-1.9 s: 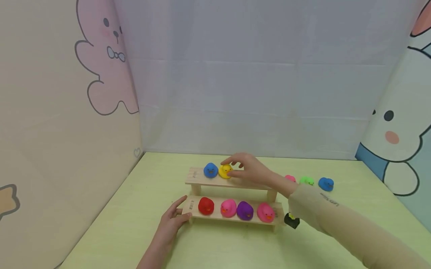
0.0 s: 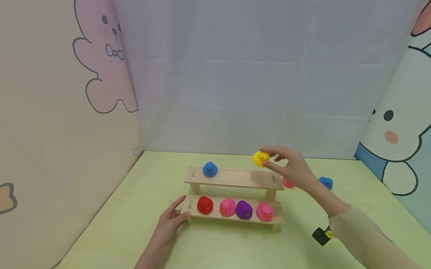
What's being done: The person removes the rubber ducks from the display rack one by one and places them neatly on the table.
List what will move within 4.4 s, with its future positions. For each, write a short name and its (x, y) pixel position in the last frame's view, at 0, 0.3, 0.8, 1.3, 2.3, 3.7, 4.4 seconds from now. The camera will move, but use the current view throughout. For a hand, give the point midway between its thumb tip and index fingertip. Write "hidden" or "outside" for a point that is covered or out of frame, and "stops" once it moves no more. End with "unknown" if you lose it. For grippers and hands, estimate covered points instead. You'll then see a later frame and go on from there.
yellow rubber duck: (261, 158) (272, 158) (288, 164) (292, 176) (294, 202) stops
right hand: (261, 157) (273, 159) (288, 164) (294, 176) (293, 201) stops

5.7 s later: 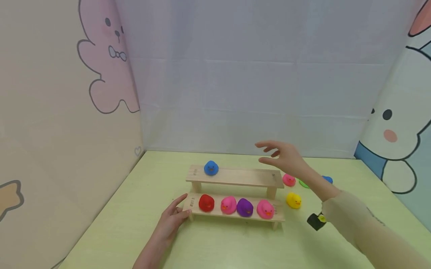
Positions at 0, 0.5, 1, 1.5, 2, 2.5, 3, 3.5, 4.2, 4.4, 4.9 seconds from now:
blue rubber duck: (211, 168) (211, 168) (211, 168) (211, 168) (210, 168) (210, 168) (210, 168) (209, 167) (216, 161) (228, 159) (268, 157)
right hand: (257, 153) (224, 151) (212, 155) (207, 162) (207, 167) (206, 167) (206, 166) (206, 165) (215, 159) (227, 157) (269, 156)

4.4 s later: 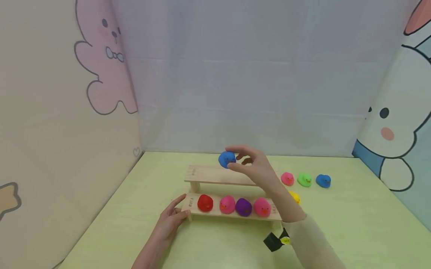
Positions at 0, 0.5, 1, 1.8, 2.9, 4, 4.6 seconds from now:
blue rubber duck: (227, 159) (266, 156) (292, 165) (310, 181) (311, 197) stops
right hand: (226, 157) (267, 155) (293, 164) (310, 179) (310, 195) stops

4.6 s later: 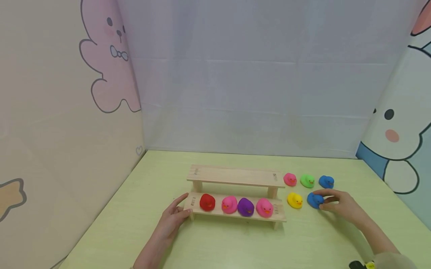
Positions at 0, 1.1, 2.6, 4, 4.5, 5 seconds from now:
pink rubber duck: (265, 208) (265, 208) (264, 208) (274, 199) (294, 184) (317, 179)
right hand: (314, 199) (305, 186) (263, 208) (275, 199) (299, 188) (321, 181)

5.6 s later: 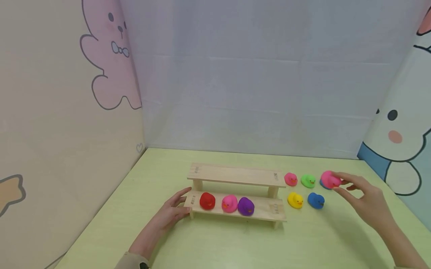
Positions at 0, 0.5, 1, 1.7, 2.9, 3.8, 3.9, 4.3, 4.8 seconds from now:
pink rubber duck: (330, 180) (335, 188) (336, 196) (338, 203) stops
right hand: (334, 182) (337, 188) (337, 195) (338, 203) (338, 203) (338, 204) (338, 203) (338, 201) (334, 194)

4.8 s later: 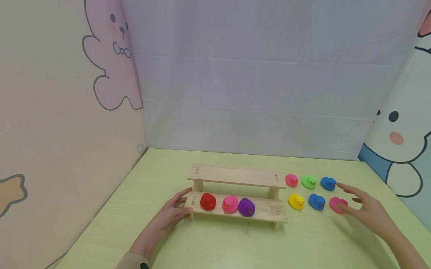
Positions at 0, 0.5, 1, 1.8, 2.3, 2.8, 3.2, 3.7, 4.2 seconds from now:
purple rubber duck: (246, 207) (246, 207) (246, 207) (246, 207) (246, 207) (246, 207) (249, 203) (255, 196) (268, 194)
right hand: (335, 195) (326, 184) (309, 188) (269, 202) (251, 206) (246, 207) (249, 204) (256, 197) (269, 196)

